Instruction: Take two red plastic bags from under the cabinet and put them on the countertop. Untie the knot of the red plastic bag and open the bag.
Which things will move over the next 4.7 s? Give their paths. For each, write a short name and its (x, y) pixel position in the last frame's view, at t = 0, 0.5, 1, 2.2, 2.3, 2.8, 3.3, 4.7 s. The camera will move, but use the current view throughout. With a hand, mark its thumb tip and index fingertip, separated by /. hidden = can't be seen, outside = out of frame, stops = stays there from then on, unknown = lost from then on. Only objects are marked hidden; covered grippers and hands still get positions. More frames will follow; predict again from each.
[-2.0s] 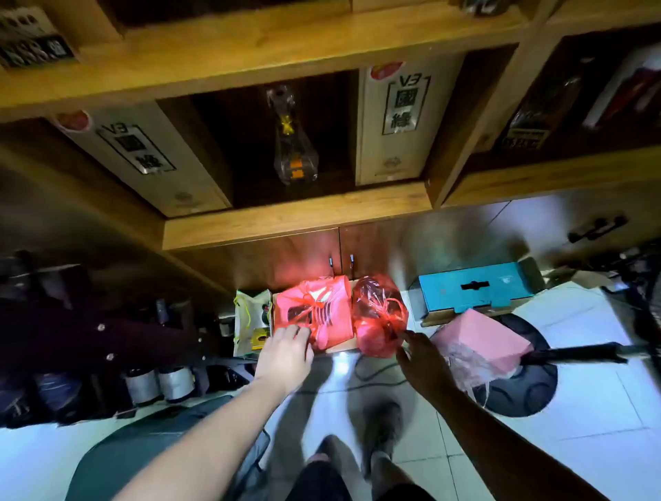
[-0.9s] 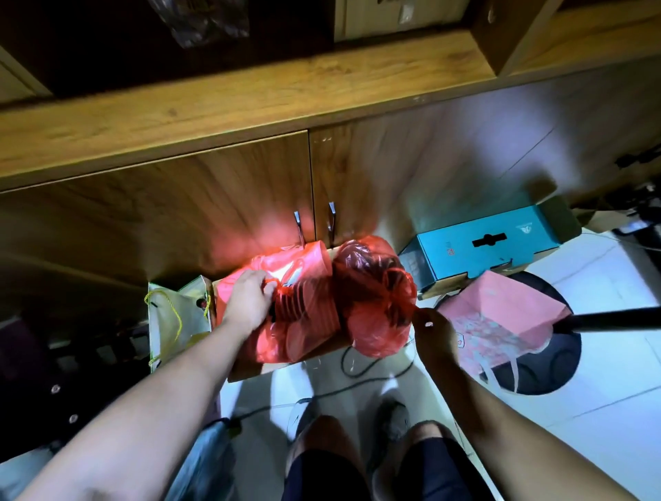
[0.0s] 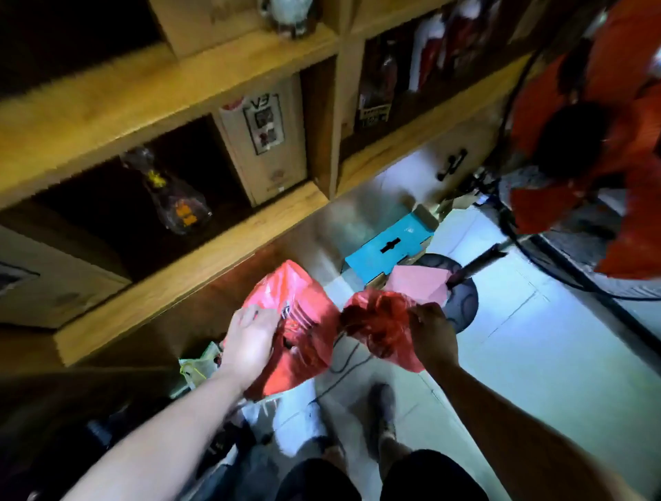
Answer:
red plastic bag of paper cups: (290, 329) (427, 384) outside outside outside outside outside outside
red plastic bag of lids: (383, 326) (527, 409) outside outside outside hidden outside outside
left hand: (262, 333)/(272, 335) (408, 357)/(416, 357) outside outside outside outside outside outside
right hand: (416, 313)/(412, 313) (608, 412)/(593, 408) outside unknown

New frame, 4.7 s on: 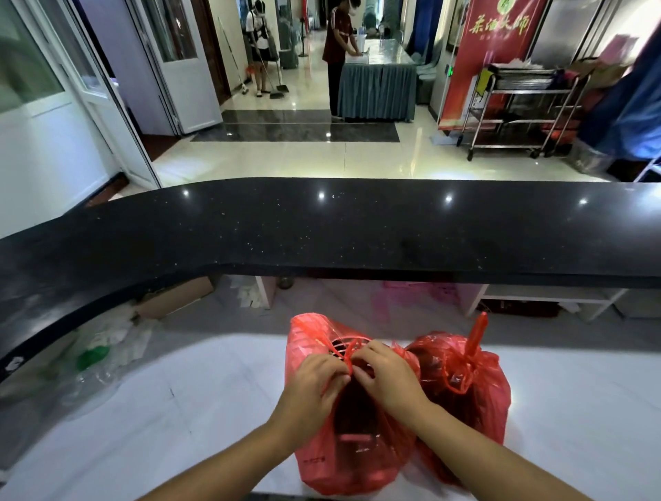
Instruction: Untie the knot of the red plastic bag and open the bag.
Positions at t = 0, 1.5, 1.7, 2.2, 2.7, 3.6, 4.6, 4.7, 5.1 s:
red plastic bag of paper cups: (348, 411) (347, 397) (347, 397) (349, 396) (347, 397) (345, 398) (342, 405) stops
left hand: (346, 378)/(349, 376) (342, 364)/(340, 359) (344, 363)/(341, 358) (348, 364)/(347, 357) (347, 360)/(342, 358) (339, 367)/(336, 366) (339, 370)/(341, 368) (338, 368)/(339, 367) (339, 356)/(340, 358)

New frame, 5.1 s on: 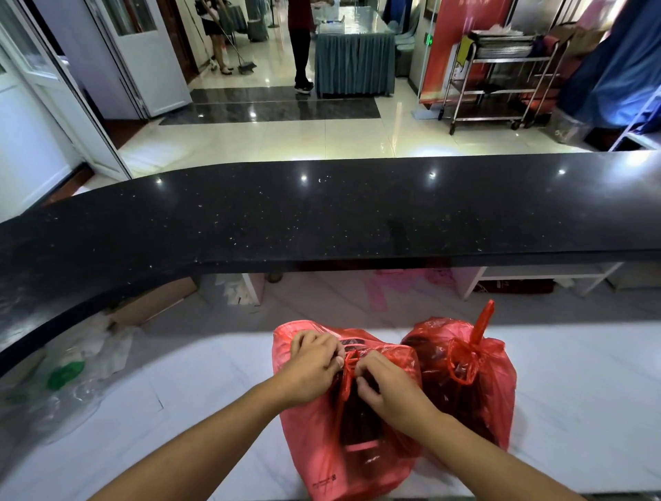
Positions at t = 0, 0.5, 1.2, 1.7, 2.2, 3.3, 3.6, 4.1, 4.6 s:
red plastic bag of paper cups: (346, 410) (347, 409) (348, 404) (312, 378) (304, 369) (281, 362) stops
red plastic bag of lids: (463, 382) (463, 382) (463, 382) (463, 382) (463, 382) (466, 395) (467, 394) (466, 386) (462, 384)
left hand: (340, 357)/(341, 359) (334, 354)/(332, 354) (334, 408)/(324, 395) (247, 353)/(251, 347) (264, 331)/(277, 328) (465, 347)/(469, 341) (461, 350)/(470, 351) (473, 345)/(479, 339) (472, 355)/(471, 347)
right hand: (359, 381)/(357, 378) (361, 389)/(357, 388) (364, 378)/(351, 359) (367, 341)/(373, 341) (379, 328)/(377, 322) (472, 356)/(465, 338) (476, 358)/(474, 354) (480, 353)/(476, 346) (480, 359)/(474, 351)

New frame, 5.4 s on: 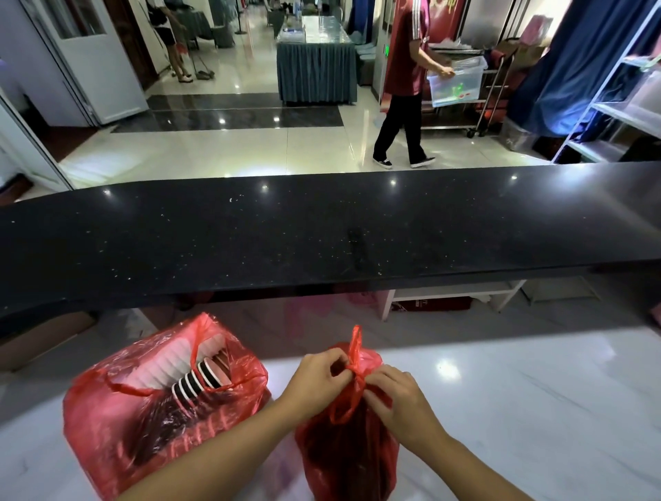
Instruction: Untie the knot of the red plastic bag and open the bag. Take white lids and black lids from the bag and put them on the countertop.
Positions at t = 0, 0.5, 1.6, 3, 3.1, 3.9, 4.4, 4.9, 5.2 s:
red plastic bag of lids: (348, 428) (365, 419) (361, 418) (403, 423) (401, 425) (408, 432) (403, 421) (408, 421) (405, 429)
left hand: (348, 371)/(347, 372) (329, 352)/(329, 358) (335, 388)/(336, 381) (321, 414)/(326, 423) (312, 422)/(306, 398) (413, 415)/(376, 379) (319, 351)/(318, 357) (372, 374)/(378, 352) (338, 458)/(361, 382)
right hand: (363, 394)/(361, 384) (391, 382)/(386, 388) (374, 384)/(363, 372) (444, 395)/(450, 404) (453, 386)/(460, 400) (441, 384)/(454, 378) (483, 391)/(482, 402) (439, 358)/(438, 350) (429, 456)/(417, 452)

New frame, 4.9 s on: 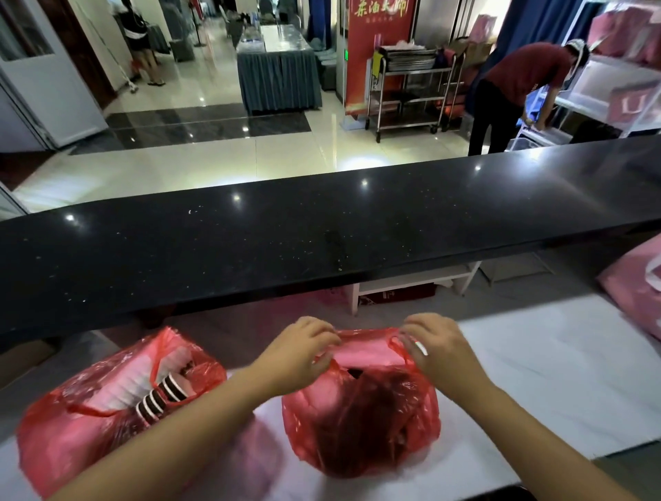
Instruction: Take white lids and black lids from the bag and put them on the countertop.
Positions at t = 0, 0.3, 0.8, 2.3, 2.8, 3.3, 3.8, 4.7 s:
red plastic bag of lids: (362, 403) (366, 412) (363, 421) (348, 414) stops
stack of white lids: hidden hidden hidden (317, 395) (314, 391) (317, 395) (322, 401) (313, 364)
left hand: (335, 366)/(342, 344) (310, 452)/(329, 376) (324, 444)/(335, 400) (290, 433)/(290, 385) (306, 392)/(302, 386) (317, 402)/(308, 393) (321, 411)/(317, 393) (307, 355)/(306, 361)
right hand: (397, 343)/(396, 334) (396, 438)/(386, 436) (365, 399)/(350, 366) (348, 364)/(344, 353) (323, 408)/(319, 375) (327, 412)/(327, 368) (330, 425)/(329, 380) (323, 401)/(313, 346)

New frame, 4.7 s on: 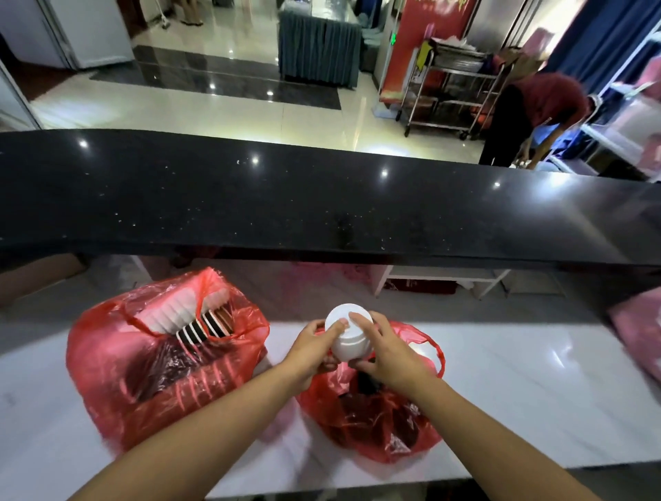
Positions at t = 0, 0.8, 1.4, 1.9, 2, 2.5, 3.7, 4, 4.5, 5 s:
red plastic bag of lids: (373, 398) (373, 398) (373, 398) (373, 398) (373, 398) (373, 398) (372, 395) (375, 396) (394, 388) (394, 388)
stack of white lids: (349, 331) outside outside outside outside stops
stack of black lids: hidden hidden hidden hidden hidden hidden (369, 378) (368, 378) (352, 350) outside
left hand: (345, 321)/(338, 327) outside outside outside outside (63, 496)/(73, 466) (390, 382)/(377, 375) (387, 380)/(368, 366) (364, 351)/(357, 349) outside
right hand: (351, 365)/(351, 314) outside outside outside outside (118, 458)/(131, 447) (400, 400)/(400, 360) (406, 397)/(405, 362) (378, 378)/(368, 326) outside

